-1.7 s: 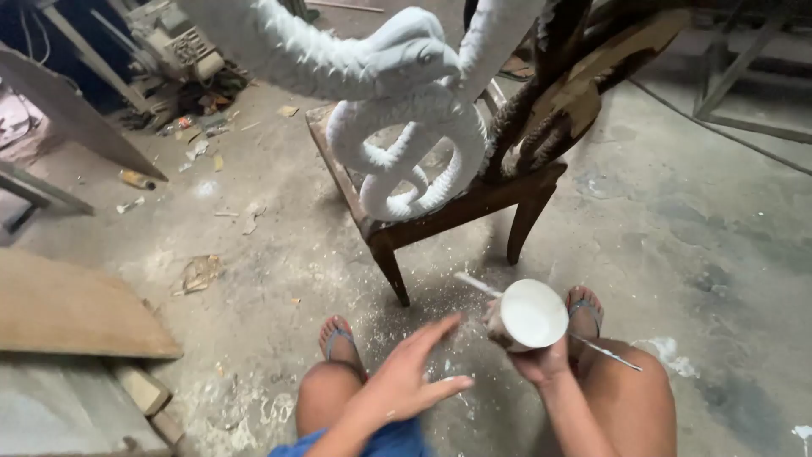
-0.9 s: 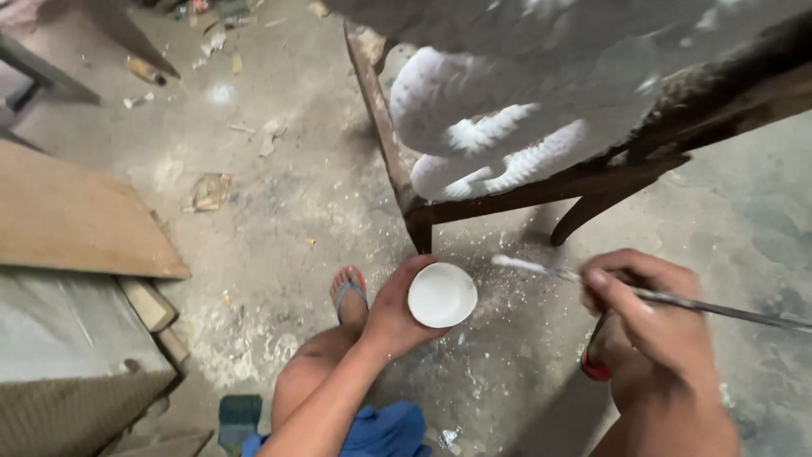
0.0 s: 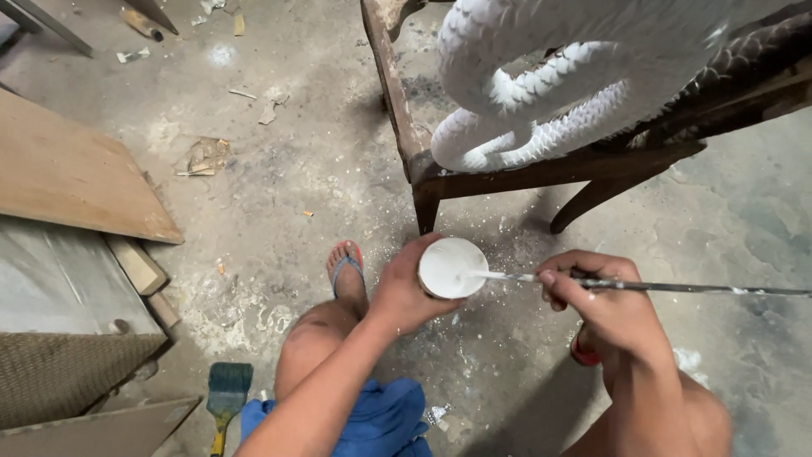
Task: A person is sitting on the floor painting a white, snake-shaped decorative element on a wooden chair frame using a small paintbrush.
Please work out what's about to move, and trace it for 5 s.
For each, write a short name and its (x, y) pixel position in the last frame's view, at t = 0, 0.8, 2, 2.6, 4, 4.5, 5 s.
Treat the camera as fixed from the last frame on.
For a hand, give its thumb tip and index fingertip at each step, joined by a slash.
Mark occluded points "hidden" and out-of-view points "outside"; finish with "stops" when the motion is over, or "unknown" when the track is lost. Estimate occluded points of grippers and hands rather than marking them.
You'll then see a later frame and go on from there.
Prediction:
paper cup of white paint: (452, 269) (421, 247) (427, 252) (442, 257) stops
long thin paintbrush: (634, 286) (647, 266) (562, 244) (540, 266) (534, 258) (535, 262) (570, 264)
left hand: (462, 301)/(442, 237) (448, 281)/(412, 222) (455, 292)/(419, 225) (464, 294)/(432, 226) (456, 290)/(425, 227) (459, 296)/(430, 231) (457, 300)/(425, 228)
right hand: (539, 279)/(532, 276) (611, 226)/(602, 221) (558, 234)/(560, 221) (531, 234)/(534, 216) (528, 234)/(516, 222) (526, 236)/(518, 223) (555, 248)/(554, 239)

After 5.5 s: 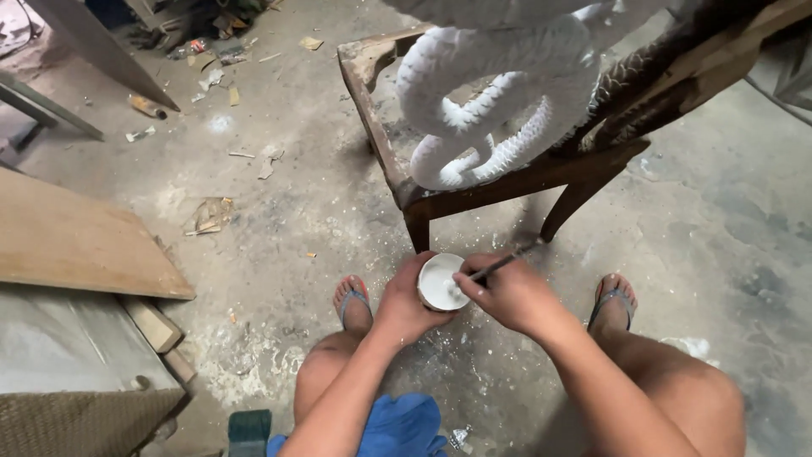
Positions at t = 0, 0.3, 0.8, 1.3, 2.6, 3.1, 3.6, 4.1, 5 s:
paper cup of white paint: (443, 282) (435, 278) (418, 269) (410, 271) (408, 269) (418, 273) (432, 278) (422, 274) (400, 265)
long thin paintbrush: (495, 265) (578, 252) (569, 280) (505, 287) (489, 282) (580, 266) (571, 243) (584, 247) (493, 283)
left hand: (455, 314)/(437, 255) (446, 311)/(424, 256) (438, 301)/(406, 247) (428, 298)/(398, 245) (424, 299)/(395, 246) (427, 305)/(401, 250) (437, 310)/(416, 255) (431, 309)/(406, 254) (420, 293)/(386, 241)
right hand: (459, 277)/(461, 281) (513, 257)/(509, 261) (523, 252)/(511, 242) (478, 252)/(468, 234) (466, 257)/(463, 237) (508, 250)/(510, 247) (493, 253)/(488, 259) (520, 242)/(514, 249) (474, 257)/(466, 239)

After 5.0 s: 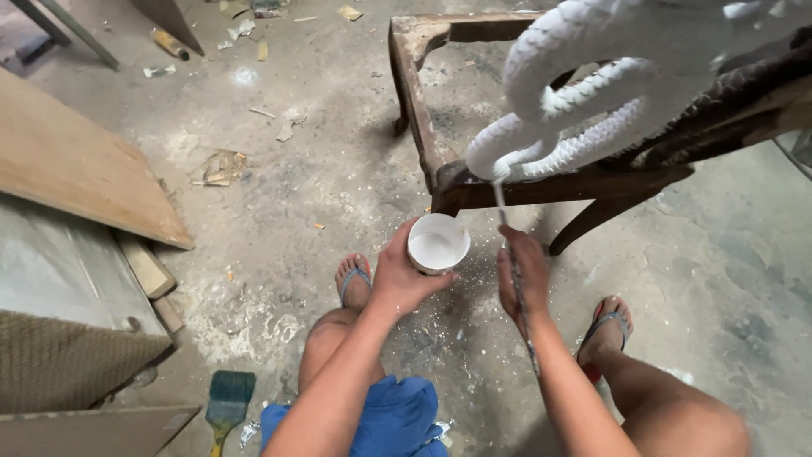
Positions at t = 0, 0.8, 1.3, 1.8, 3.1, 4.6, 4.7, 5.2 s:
long thin paintbrush: (519, 279) (511, 279) (508, 276) (505, 278) (512, 275) (562, 265) (554, 273) (554, 274)
right hand: (504, 251)/(499, 231) (502, 253)/(499, 232) (493, 252)/(493, 227) (492, 251)/(492, 231) (498, 247)/(497, 224) (553, 227)/(539, 209) (539, 235)/(529, 217) (541, 238)/(530, 220)

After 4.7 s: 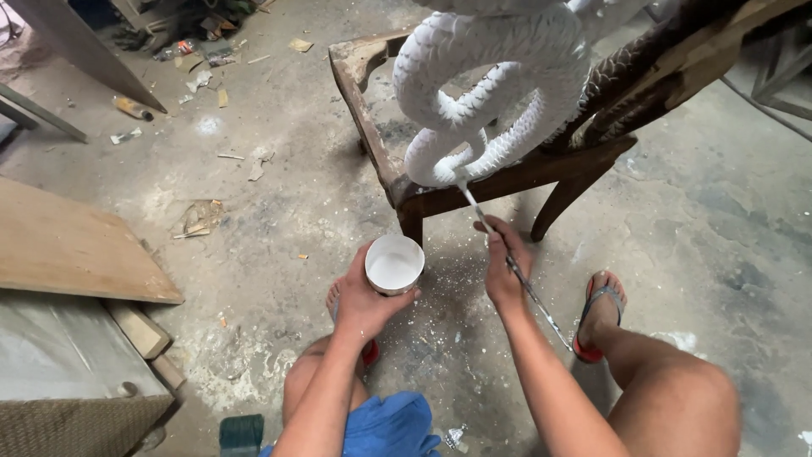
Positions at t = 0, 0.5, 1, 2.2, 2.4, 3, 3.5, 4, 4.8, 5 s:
paper cup of white paint: (395, 264) (395, 264) (399, 262) (399, 262) (401, 262) (402, 266) (412, 269) (415, 270) (423, 266) (425, 267)
long thin paintbrush: (515, 267) (516, 268) (501, 254) (509, 255) (491, 272) (560, 267) (683, 374) (689, 372) (540, 257) (538, 251)
left hand: (418, 292)/(383, 239) (420, 291)/(383, 238) (424, 291)/(388, 240) (427, 291)/(388, 241) (428, 290)/(390, 239) (426, 294)/(389, 241) (431, 299)/(399, 247) (435, 298)/(402, 246) (439, 300)/(409, 245) (439, 300)/(410, 245)
right hand: (494, 232)/(482, 216) (496, 235)/(484, 219) (483, 232)/(475, 217) (485, 223)/(476, 201) (465, 245)/(457, 226) (521, 228)/(514, 209) (664, 331)/(657, 326) (672, 336)/(663, 344) (511, 232)/(505, 219) (513, 223)/(508, 207)

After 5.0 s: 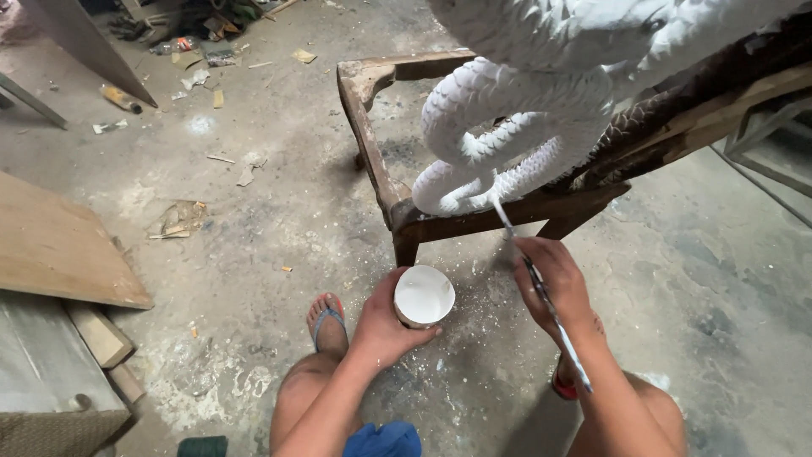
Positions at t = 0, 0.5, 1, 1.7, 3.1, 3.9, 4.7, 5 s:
paper cup of white paint: (424, 296) (422, 297) (423, 298) (425, 300) (422, 301) (426, 302) (424, 307) (455, 322)
long thin paintbrush: (540, 291) (539, 291) (533, 294) (540, 287) (561, 294) (560, 306) (630, 339) (634, 336)
left hand: (437, 332)/(410, 272) (437, 333)/(410, 273) (438, 334)/(410, 274) (440, 335)/(412, 275) (439, 335)/(410, 275) (442, 338)/(416, 276) (440, 340)/(410, 279) (464, 357)/(443, 291)
right hand: (517, 260)/(513, 244) (516, 259)/(511, 244) (509, 261)/(505, 249) (516, 255)/(509, 242) (536, 258)/(532, 246) (542, 267)/(541, 254) (556, 300)/(546, 292) (532, 322)/(533, 333)

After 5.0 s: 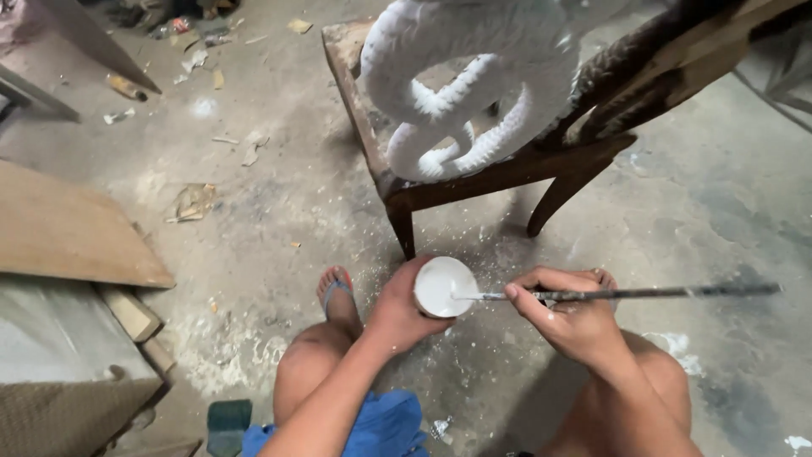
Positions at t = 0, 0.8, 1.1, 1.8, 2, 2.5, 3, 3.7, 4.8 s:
paper cup of white paint: (444, 287) (435, 277) (431, 278) (424, 277) (422, 275) (425, 276) stops
long thin paintbrush: (615, 293) (623, 255) (644, 253) (582, 246) (594, 252) (643, 234) (692, 235) (668, 232) (650, 242)
left hand: (453, 321)/(431, 257) (447, 312)/(423, 251) (442, 310)/(415, 249) (439, 312)/(411, 250) (436, 308)/(412, 250) (438, 308)/(413, 250) stops
right hand: (510, 283)/(512, 295) (534, 260)/(530, 272) (560, 241)/(554, 251) (562, 219)/(566, 189) (567, 220)/(570, 195) (614, 195)/(611, 162) (643, 189)/(635, 152) (622, 185)/(609, 159) (617, 192)/(607, 165)

